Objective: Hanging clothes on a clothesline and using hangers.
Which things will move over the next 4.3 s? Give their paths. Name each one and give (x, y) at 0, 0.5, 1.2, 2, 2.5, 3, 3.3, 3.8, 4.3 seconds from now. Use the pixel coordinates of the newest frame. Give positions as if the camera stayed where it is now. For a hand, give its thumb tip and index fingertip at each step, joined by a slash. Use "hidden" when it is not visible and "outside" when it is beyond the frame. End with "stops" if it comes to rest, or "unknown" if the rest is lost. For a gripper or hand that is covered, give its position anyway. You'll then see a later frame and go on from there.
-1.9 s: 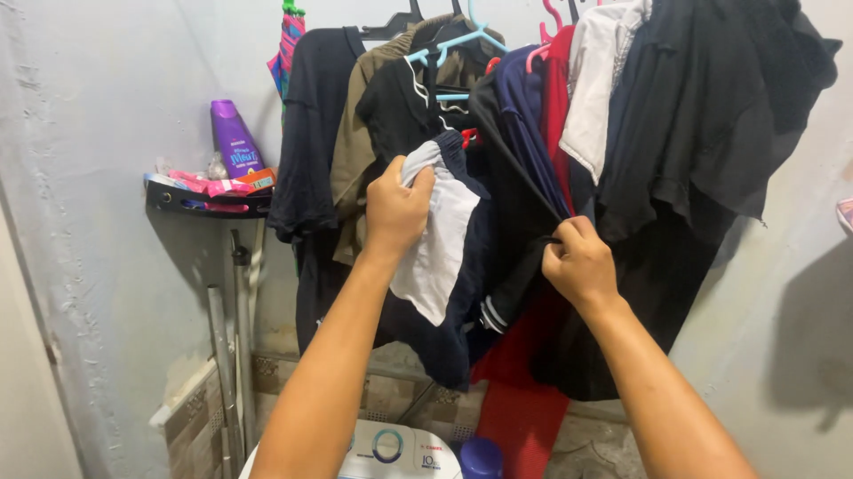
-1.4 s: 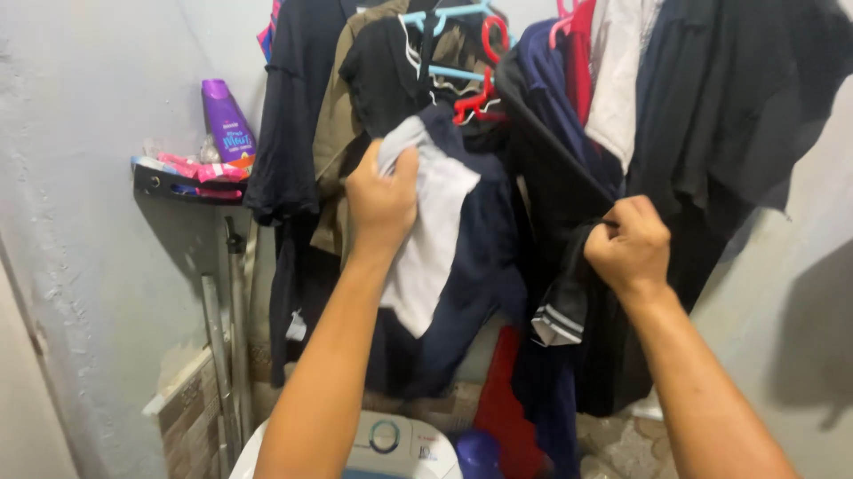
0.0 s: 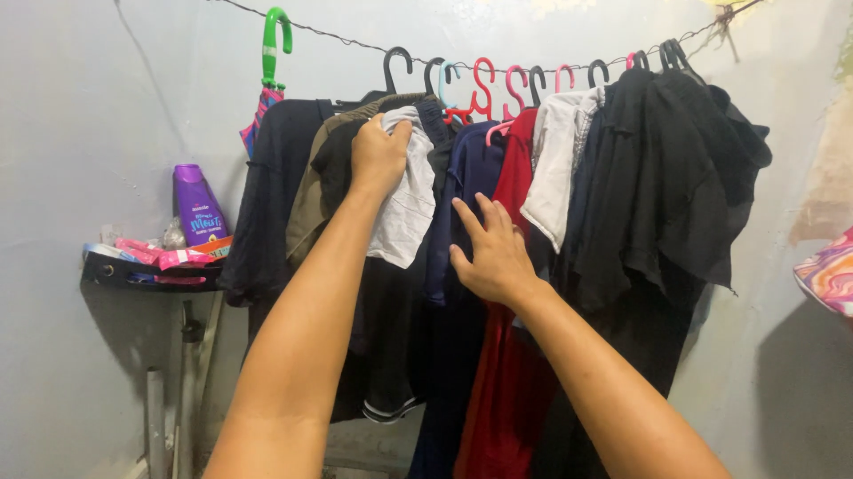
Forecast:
navy and light grey garment on red hanger: (404, 206) (401, 224) hidden hidden hidden hidden hidden hidden hidden
left hand: (406, 121)/(400, 123) (445, 316)/(424, 280) outside outside outside outside outside outside outside
right hand: (453, 251)/(458, 200) (479, 350)/(488, 302) outside outside outside outside outside outside outside

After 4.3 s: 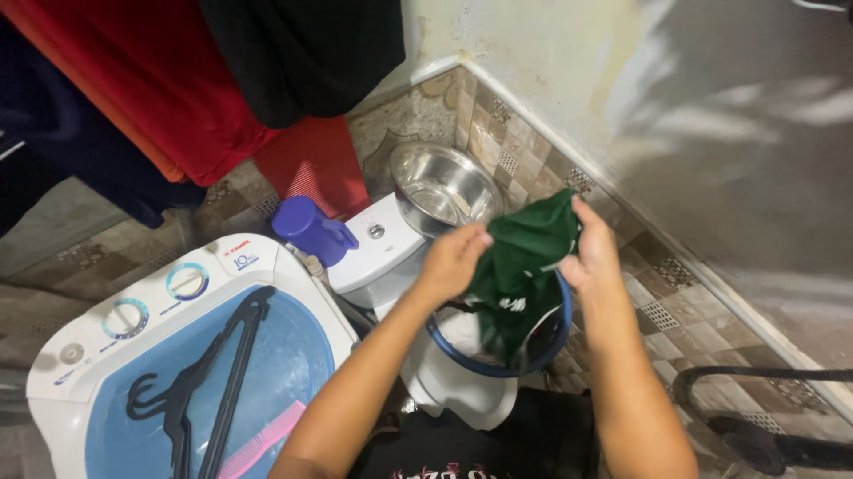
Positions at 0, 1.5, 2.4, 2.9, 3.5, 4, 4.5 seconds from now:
green sleeveless jersey: (522, 266) (490, 294) (500, 296) (519, 277) (490, 267) (496, 273) (527, 290)
left hand: (487, 241)/(487, 236) (524, 203)/(517, 217) (464, 252)/(458, 225) (490, 219)/(494, 216) (519, 192)/(521, 209) (456, 230)/(442, 210) (469, 252)/(474, 249)
right hand: (575, 196)/(553, 200) (562, 260)/(568, 253) (550, 230)/(525, 227) (585, 220)/(579, 215) (473, 296)/(471, 285) (566, 223)/(537, 224) (562, 247)/(553, 227)

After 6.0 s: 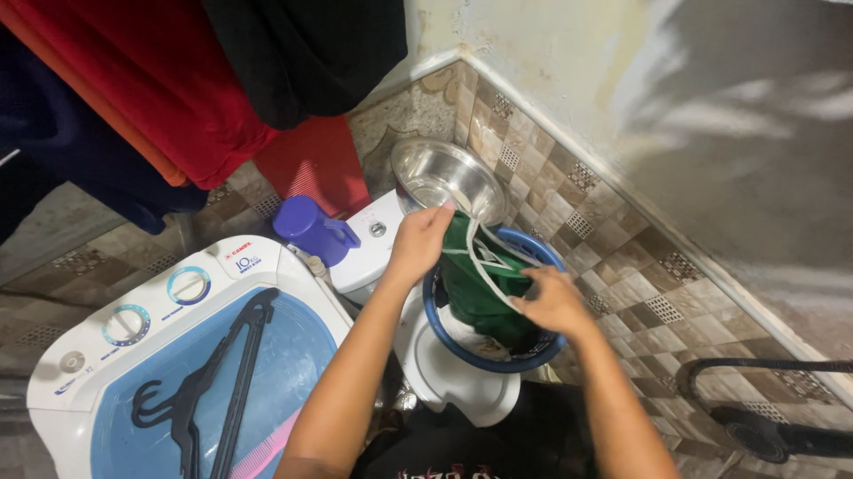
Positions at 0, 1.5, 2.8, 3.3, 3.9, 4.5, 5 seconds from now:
green sleeveless jersey: (485, 286) (373, 316) (445, 274) (521, 253) (551, 295) (540, 288) (522, 298)
black plastic hanger: (204, 395) (197, 412) (277, 285) (489, 220) (532, 228) (565, 154) (552, 179)
left hand: (450, 204)/(446, 231) (211, 431)/(171, 434) (261, 316)/(247, 294) (449, 235)/(448, 214) (481, 233)/(483, 214) (480, 231)/(463, 214) (478, 265)/(480, 255)
right hand: (513, 300)/(524, 270) (327, 265)/(320, 260) (478, 204)/(473, 191) (592, 204)/(630, 114) (616, 242)/(605, 210) (603, 196)/(607, 191) (588, 219)/(591, 204)

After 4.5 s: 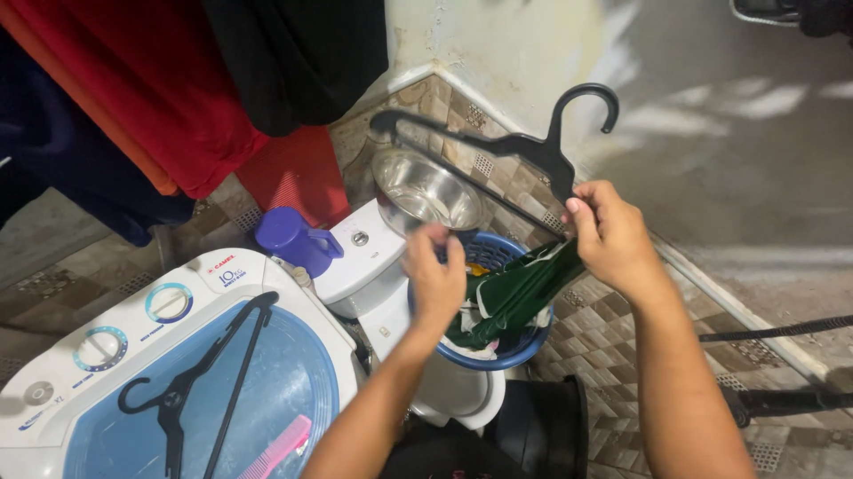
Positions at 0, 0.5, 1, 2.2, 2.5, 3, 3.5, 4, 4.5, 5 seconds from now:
green sleeveless jersey: (517, 293) (500, 304) (494, 311) (479, 313) (476, 305) (477, 300) (427, 260) (216, 299) outside outside
black plastic hanger: (533, 166) (523, 189) (519, 221) (508, 271) (504, 242) (479, 215) (410, 164) outside hidden hidden
left hand: (457, 242)/(441, 226) (456, 275)/(458, 265) (451, 293)/(446, 283) (388, 240)/(386, 238) (422, 244)/(419, 217) (403, 255)/(407, 238) (295, 267)/(304, 262) outside/(15, 363) outside outside
right hand: (570, 204)/(572, 199) (557, 225)/(559, 212) (555, 246)/(555, 232) (560, 292)/(549, 279) (551, 256)/(547, 241) (531, 217)/(522, 203) (465, 152)/(455, 142) (149, 58)/outside outside outside

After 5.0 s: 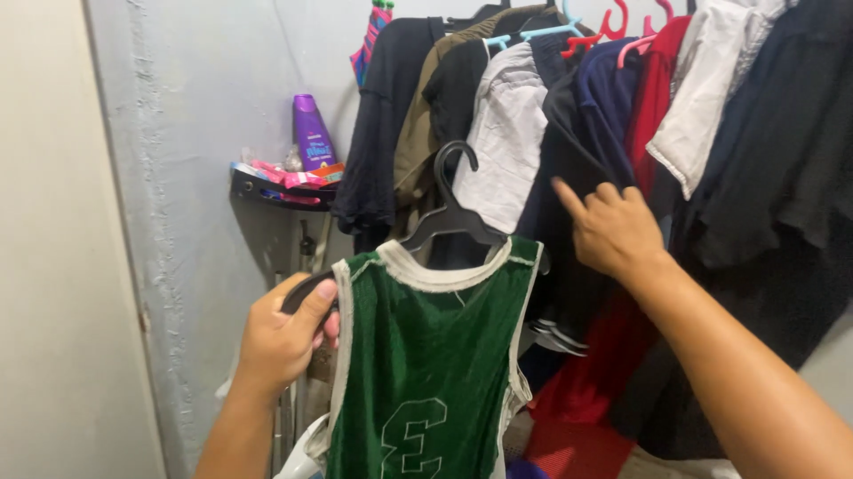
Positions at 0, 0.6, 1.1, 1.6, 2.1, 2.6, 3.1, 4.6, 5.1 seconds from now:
black shirt with white-striped cuffs: (573, 193) (635, 216) (625, 190) (622, 192) (623, 200) (622, 217) (592, 322) stops
green sleeveless jersey: (426, 373) (500, 300) (543, 245) (545, 234) (547, 240) (479, 345) stops
black plastic hanger: (449, 226) (536, 117) outside outside outside outside hidden hidden hidden
left hand: (327, 285)/(336, 303) (454, 163)/(456, 187) (586, 33)/(586, 54) outside/(598, 11) outside/(595, 20) (589, 161)/(562, 128) outside outside outside
right hand: (581, 225)/(561, 184) (646, 196)/(660, 201) (636, 199)/(648, 199) (635, 190)/(646, 190) (636, 205)/(646, 203) (611, 276)/(615, 253) outside outside outside

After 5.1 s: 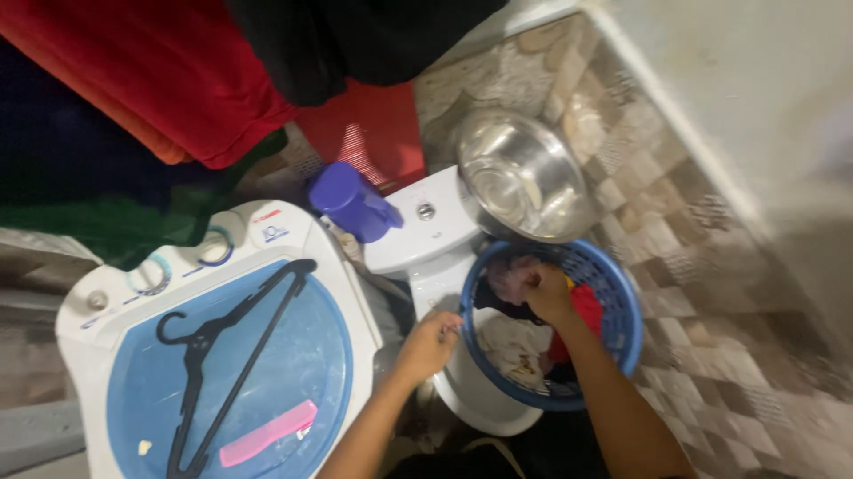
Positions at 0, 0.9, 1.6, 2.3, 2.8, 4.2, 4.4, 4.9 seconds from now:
pink striped garment: (514, 278) (529, 266) (509, 340) (523, 375) (579, 388) (520, 314) (543, 319) (507, 320)
left hand: (453, 332)/(459, 323) (400, 204)/(413, 177) (540, 260)/(528, 184) (449, 242)/(456, 223) (531, 408)/(546, 404) (518, 229)/(494, 245) (554, 295)/(527, 301) (474, 283)/(453, 297)
right hand: (522, 288)/(520, 289) (713, 231)/(728, 219) (535, 304)/(529, 292) (685, 375)/(657, 318) (663, 342)/(613, 315) (523, 393)/(520, 380) (525, 331)/(552, 318) (545, 319)/(556, 292)

